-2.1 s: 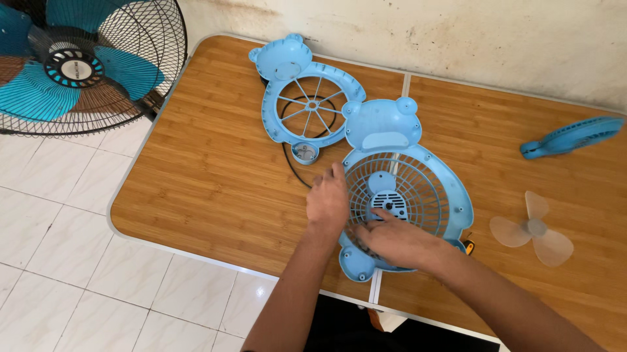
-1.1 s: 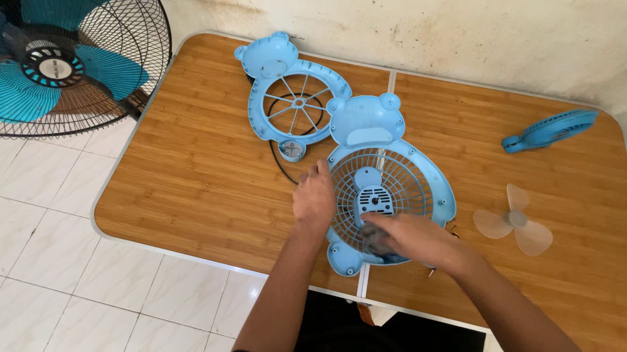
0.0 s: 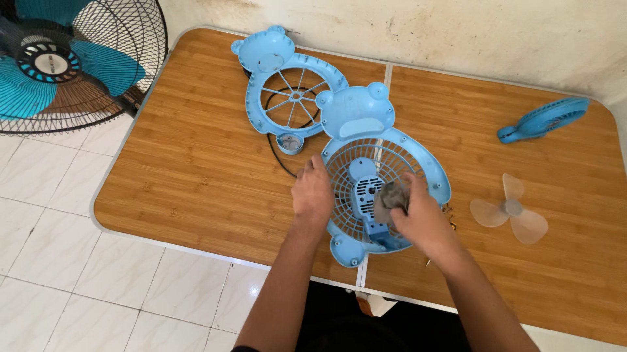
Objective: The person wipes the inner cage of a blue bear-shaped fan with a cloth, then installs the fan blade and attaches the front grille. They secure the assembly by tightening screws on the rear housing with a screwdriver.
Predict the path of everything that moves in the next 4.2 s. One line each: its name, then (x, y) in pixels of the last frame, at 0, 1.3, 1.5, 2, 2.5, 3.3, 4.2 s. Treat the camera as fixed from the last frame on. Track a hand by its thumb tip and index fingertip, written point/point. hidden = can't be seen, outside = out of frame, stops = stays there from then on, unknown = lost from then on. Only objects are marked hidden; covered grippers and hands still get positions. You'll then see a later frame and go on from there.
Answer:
grey cloth: (393, 198) (384, 226) (389, 220) (378, 234) (389, 195) (374, 208) (525, 249)
left hand: (323, 185)/(317, 165) (322, 183)/(318, 163) (321, 181)/(317, 163) (322, 184)/(319, 165) (323, 185)/(319, 164) (323, 183)/(320, 162) (331, 171)/(309, 158)
right hand: (397, 209)/(406, 176) (392, 222)/(396, 220) (396, 222)/(394, 212) (385, 234)/(379, 234) (399, 201)/(395, 184) (382, 216)/(369, 203) (530, 265)/(537, 243)

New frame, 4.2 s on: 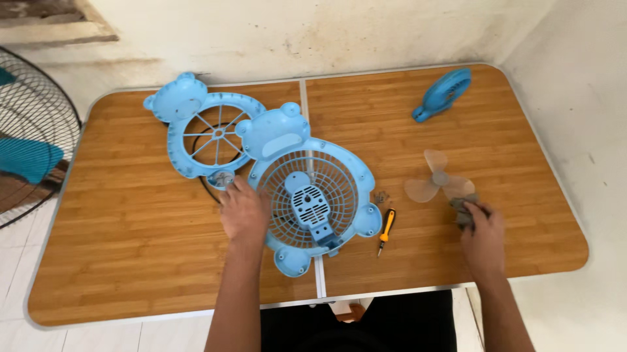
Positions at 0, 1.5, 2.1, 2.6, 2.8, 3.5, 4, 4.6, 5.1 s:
grey cloth: (465, 210) (462, 223) stops
translucent three-blade fan propeller: (440, 179) (456, 149) (326, 184) (306, 200) stops
left hand: (265, 192)/(240, 186) (437, 184)/(435, 158) (302, 215)/(310, 198) (279, 223)/(287, 207) (277, 219)/(285, 204) (298, 208)/(291, 208) (311, 222)/(291, 194) (309, 217)/(294, 192) (307, 218)/(296, 197)
right hand: (469, 224)/(467, 202) (468, 154)/(469, 148) (344, 185)/(332, 172) (308, 194)/(315, 192) (308, 192)/(313, 189) (310, 199)/(314, 198) (313, 203)/(321, 198) (311, 200)/(316, 193) (310, 200)/(315, 191)

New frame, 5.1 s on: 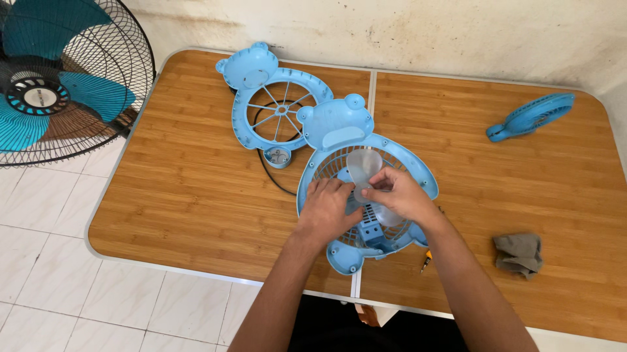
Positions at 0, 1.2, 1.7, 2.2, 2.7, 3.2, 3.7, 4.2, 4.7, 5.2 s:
left hand: (360, 212)/(352, 188) (361, 205)/(355, 190) (358, 204)/(355, 189) (361, 207)/(352, 194) (362, 207)/(351, 198) (366, 213)/(350, 190) (372, 205)/(341, 202) (371, 206)/(344, 198) (369, 200)/(346, 177) (269, 165)/(243, 152)
right hand: (363, 194)/(370, 186) (365, 188)/(371, 185) (366, 188)/(374, 187) (363, 192)/(370, 188) (363, 191)/(371, 188) (363, 190)/(373, 183) (364, 188)/(373, 191) (365, 190)/(371, 190) (364, 191)/(374, 186) (320, 164)/(323, 145)

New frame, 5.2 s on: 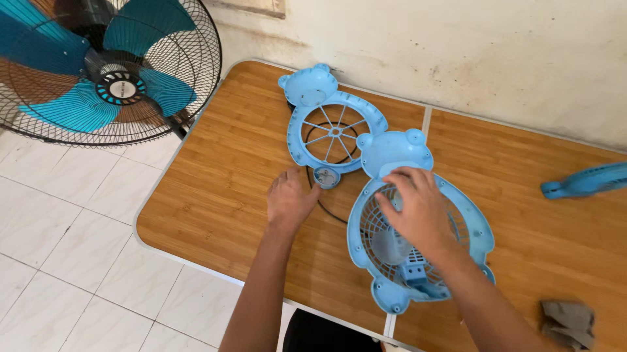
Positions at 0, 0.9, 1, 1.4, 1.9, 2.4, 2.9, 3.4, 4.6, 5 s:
blue bear-face front grille: (335, 131) (334, 129) (330, 124) (301, 93) (334, 125) (427, 192) (437, 219) (424, 217) stops
left hand: (320, 185)/(298, 168) (303, 175)/(285, 148) (301, 167)/(278, 148) (293, 159)/(283, 151) (309, 168)/(285, 160) (389, 251)/(363, 227) (402, 277)/(350, 231) (384, 265)/(348, 230) (392, 303)/(368, 254) (386, 299)/(359, 252)
right hand: (380, 197)/(387, 179) (310, 182)/(323, 159) (308, 176)/(320, 149) (309, 146)/(316, 119) (417, 174)/(398, 140) (499, 224)/(504, 215) (507, 249)/(507, 248) (488, 249)/(499, 250) (445, 299)/(495, 272) (449, 298)/(496, 273)

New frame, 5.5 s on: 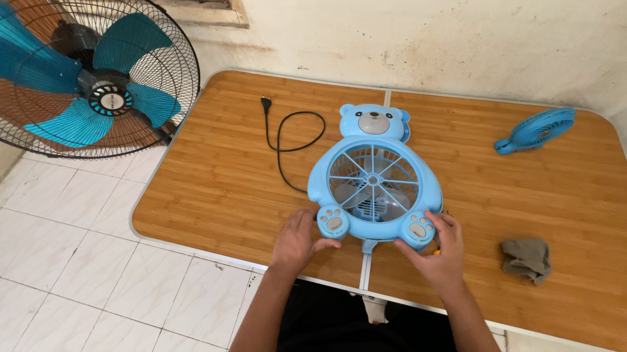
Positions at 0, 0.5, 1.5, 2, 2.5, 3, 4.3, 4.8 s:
blue bear-face front grille: (373, 180) (376, 177) (374, 181) (372, 180) (372, 178) (370, 179) (371, 175) (358, 156)
blue rear fan housing with cage: (373, 190) (373, 190) (373, 190) (372, 188) (373, 186) (371, 187) (383, 170) (387, 145)
left hand: (339, 245)/(315, 210) (335, 240)/(316, 207) (337, 249)/(316, 216) (341, 251)/(315, 211) (353, 199)/(312, 163) (351, 205)/(312, 171) (351, 182)/(309, 144) (418, 183)/(360, 160)
right hand: (398, 242)/(426, 211) (393, 243)/(425, 219) (398, 248)/(428, 221) (425, 197)/(429, 193) (415, 191)/(434, 171) (418, 184)/(424, 183) (403, 205)/(428, 185) (394, 207)/(412, 192)

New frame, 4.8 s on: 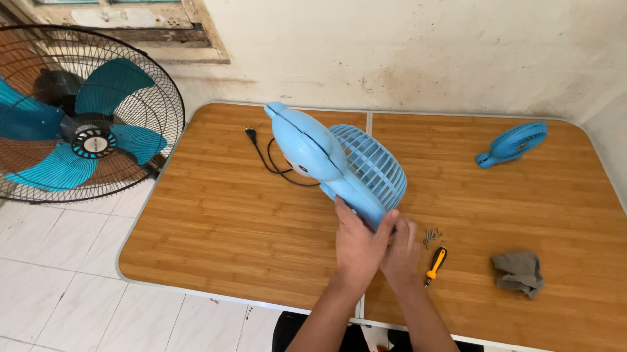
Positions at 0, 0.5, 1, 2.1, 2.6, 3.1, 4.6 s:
blue bear-face front grille: (338, 184) (320, 184) (294, 208) (292, 203) (299, 210) (306, 203) (314, 201)
blue rear fan housing with cage: (365, 170) (349, 178) (331, 197) (312, 193) (311, 199) (316, 195) (322, 193)
left hand: (397, 210)/(339, 189) (352, 219)/(308, 193) (317, 243)/(285, 217) (265, 207)/(262, 196) (263, 208)/(263, 203) (265, 197)/(265, 196) (379, 243)/(381, 232)
right hand: (380, 230)/(396, 215) (359, 248)/(361, 228) (372, 187)/(373, 162) (348, 188)/(357, 172) (363, 195)/(363, 196) (364, 210)/(365, 199) (431, 247)/(430, 235)

